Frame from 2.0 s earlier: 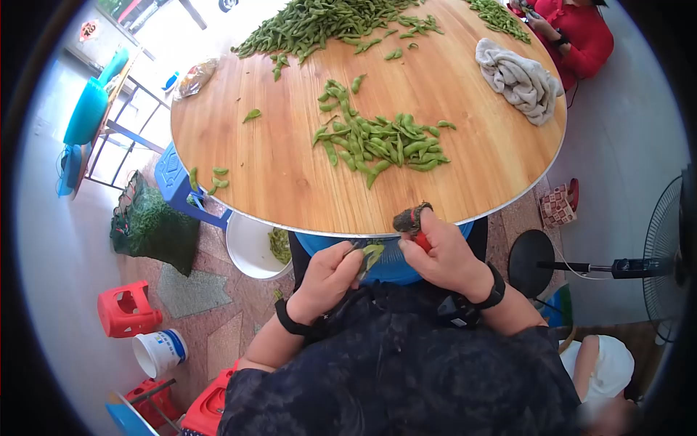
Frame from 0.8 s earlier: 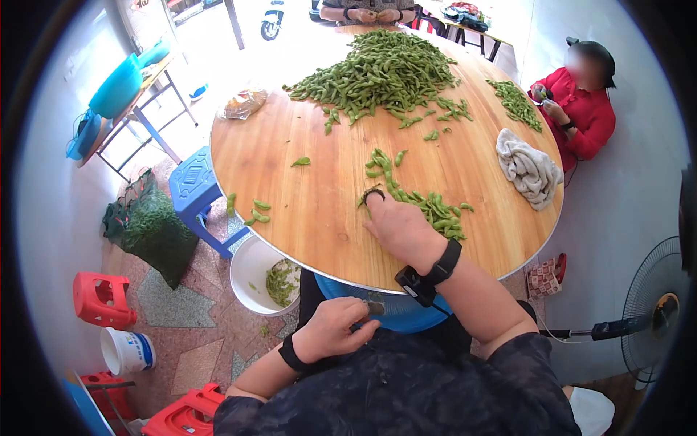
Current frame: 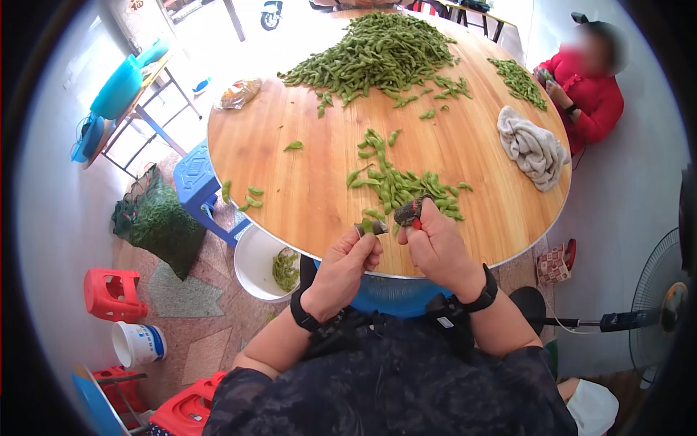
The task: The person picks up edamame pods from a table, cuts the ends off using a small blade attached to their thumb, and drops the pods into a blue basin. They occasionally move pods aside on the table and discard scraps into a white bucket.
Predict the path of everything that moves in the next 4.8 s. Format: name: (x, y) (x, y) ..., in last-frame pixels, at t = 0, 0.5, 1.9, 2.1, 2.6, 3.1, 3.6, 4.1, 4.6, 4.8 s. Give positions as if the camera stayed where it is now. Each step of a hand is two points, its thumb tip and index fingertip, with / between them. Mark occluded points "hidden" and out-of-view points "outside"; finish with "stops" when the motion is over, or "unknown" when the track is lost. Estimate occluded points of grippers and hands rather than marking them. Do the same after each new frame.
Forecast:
small red-handled blade: (415, 223) (422, 256) (441, 303) (430, 275) (438, 304) (450, 281) (449, 238) (429, 271) (408, 304) (416, 313)
green edamame pod: (367, 226) (396, 255) (403, 274) (402, 277) (405, 274) (424, 243) hidden hidden hidden hidden
green edamame pod: (402, 222) (402, 222) (402, 222) (402, 222) (402, 222) (402, 222) (402, 222) (396, 222) (400, 244) (401, 253)
left hand: (367, 234)/(378, 237) (393, 265)/(390, 277) (390, 277)/(395, 290) (399, 283)/(400, 292) (399, 278)/(403, 285) (391, 287)/(400, 272) (278, 272)/(281, 260) (378, 314)/(370, 310) (382, 293)/(401, 328) (398, 316)/(407, 333)
right hand: (408, 229)/(409, 220) (414, 261)/(413, 262) (414, 272)/(412, 275) (413, 274)/(414, 279) (418, 268)/(417, 276) (436, 240)/(432, 239) (436, 238)/(443, 235) (414, 234)/(409, 227) (408, 323)/(405, 306) (414, 332)/(414, 316)

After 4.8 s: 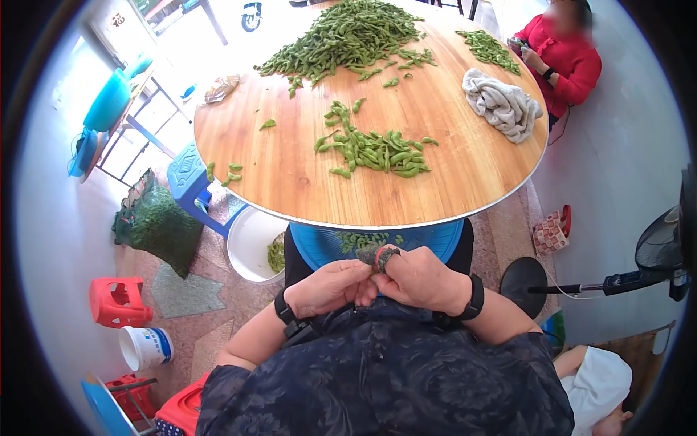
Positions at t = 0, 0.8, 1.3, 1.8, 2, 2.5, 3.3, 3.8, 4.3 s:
small red-handled blade: (381, 257) (412, 249) (419, 257) (427, 266) (428, 259) (427, 260) (430, 241) (413, 201) (415, 209)
blue plastic basin: (376, 243) (376, 243) (382, 253) stops
green edamame pod: (366, 204) (374, 239) (366, 279) (391, 237) (390, 231) (391, 236) (392, 217) (388, 209) (385, 208)
left hand: (365, 264)/(377, 282) (366, 251)/(365, 254) (361, 285)/(353, 285) (384, 251)/(388, 262) (385, 242)/(384, 252) (381, 242)/(382, 260) (380, 209)/(383, 230) (380, 209)/(382, 223) (391, 212)/(393, 226)
right hand: (381, 278)/(378, 259) (397, 244)/(390, 243) (430, 284)/(429, 278) (406, 241)/(395, 240) (407, 234)/(395, 235) (403, 231)/(389, 233) (397, 208)/(397, 214) (397, 205)/(397, 196) (398, 212)/(394, 200)

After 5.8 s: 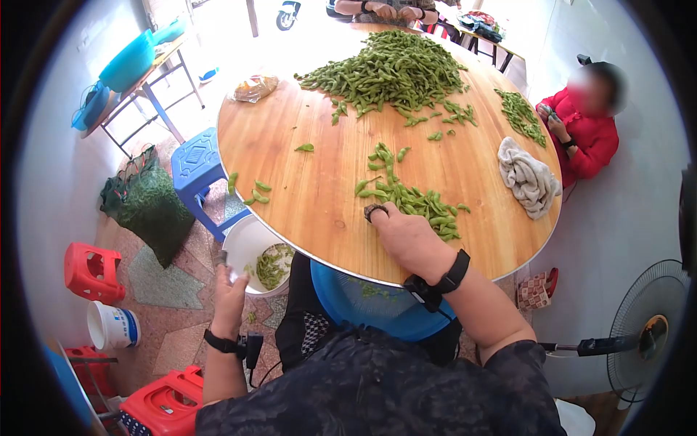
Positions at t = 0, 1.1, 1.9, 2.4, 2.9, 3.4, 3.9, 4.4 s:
small red-handled blade: hidden (431, 314) (433, 321) (434, 325) (433, 311) (432, 298) (439, 314) hidden
green edamame pod: (376, 215) (401, 286) (406, 297) (404, 304) (407, 300) (401, 308) (406, 292) (402, 301)
left hand: (244, 271)/(234, 254) (397, 297)/(392, 300) (401, 303)/(404, 307) (400, 310)/(393, 318) (402, 317)/(387, 311) (404, 289)/(408, 309) (397, 275)/(411, 283) (401, 299)/(415, 289)
right hand: (387, 226)/(382, 219) (417, 293)/(411, 294) (418, 296)/(409, 296) (419, 303)/(409, 302) (419, 301)/(423, 296) (419, 301)/(422, 303) (420, 296)/(418, 296) (418, 306)/(427, 303)

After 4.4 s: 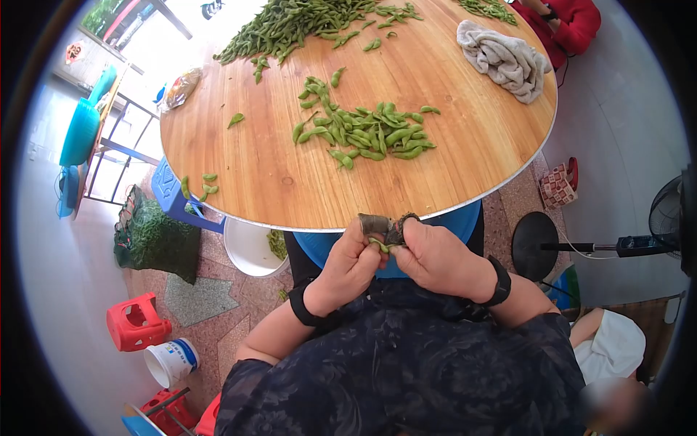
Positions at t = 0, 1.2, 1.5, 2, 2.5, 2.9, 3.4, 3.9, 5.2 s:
small red-handled blade: hidden hidden hidden (426, 139) (435, 173) (414, 208) (415, 248) (419, 273) hidden
green edamame pod: (381, 245) (370, 239) (314, 240) hidden hidden hidden hidden hidden hidden
green edamame pod: hidden hidden hidden hidden (307, 195) (366, 210) (382, 232) (382, 249) (383, 249)
left hand: (376, 245)/(388, 229) (382, 243)/(396, 234) (299, 235)/(315, 222) (242, 248)/(241, 229) (314, 194)/(331, 202) (366, 226)/(371, 249) (385, 251)/(376, 260) (373, 256)/(369, 279) (393, 250)/(398, 257)
right hand: (395, 250)/(407, 243) (383, 244)/(384, 227) (393, 209)/(397, 190) (407, 139)/(415, 129) (423, 168)/(416, 151) (402, 212)/(389, 202) (400, 238)/(393, 240) (393, 248)/(377, 252) (399, 258)/(401, 244)

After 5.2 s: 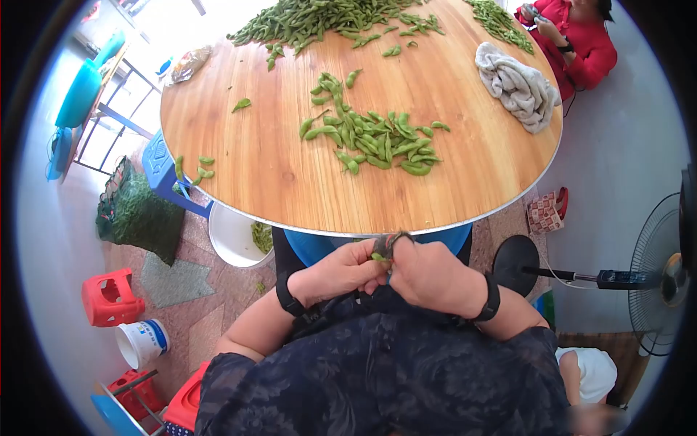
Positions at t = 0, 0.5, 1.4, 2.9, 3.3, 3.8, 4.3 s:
small red-handled blade: hidden hidden (395, 237) (407, 280) (414, 289) (415, 292) (423, 291)
green edamame pod: (380, 258) (298, 229) hidden hidden hidden hidden hidden
green edamame pod: hidden hidden (369, 254) (378, 251) (375, 264) (381, 266) (389, 263)
left hand: (389, 260)/(393, 268) (366, 252)/(373, 246) (360, 261)/(362, 272) (373, 264)/(369, 272) (360, 258)/(374, 280) (368, 260)/(371, 272) (379, 264)/(385, 280)
right hand: (395, 270)/(399, 257) (342, 240)/(338, 221) (379, 248)/(378, 229) (391, 251)/(382, 249) (387, 264)/(376, 261) (392, 271)/(379, 261) (391, 261)/(388, 268)

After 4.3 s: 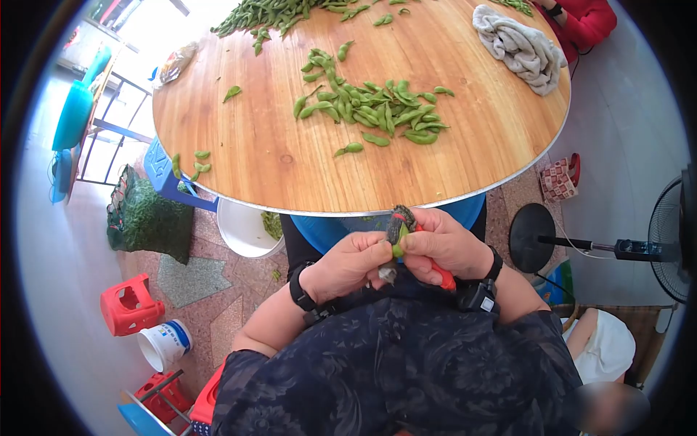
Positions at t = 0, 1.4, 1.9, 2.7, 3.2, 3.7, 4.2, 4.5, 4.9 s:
small red-handled blade: (438, 270) (442, 273) (439, 276) (431, 273) (413, 242) (417, 239) (421, 235) hidden hidden
green edamame pod: (400, 242) (389, 242) (385, 247) (386, 244) (387, 242) (389, 246) (394, 236) (289, 238) hidden
left hand: (389, 243)/(397, 260) (393, 258)/(384, 259) (386, 257)/(378, 251) (383, 252)/(393, 241) (384, 252)/(378, 257) (383, 247)/(380, 258) (387, 243)/(396, 248) (287, 247)/(292, 227) (225, 238)/(220, 226)
right hand: (401, 240)/(399, 248) (404, 241)/(401, 250) (401, 249)/(400, 254) (395, 240)/(392, 248) (404, 248)/(410, 234) (401, 251)/(405, 239) (403, 246)/(406, 228) (405, 229)/(404, 211) (361, 151)/(348, 142)

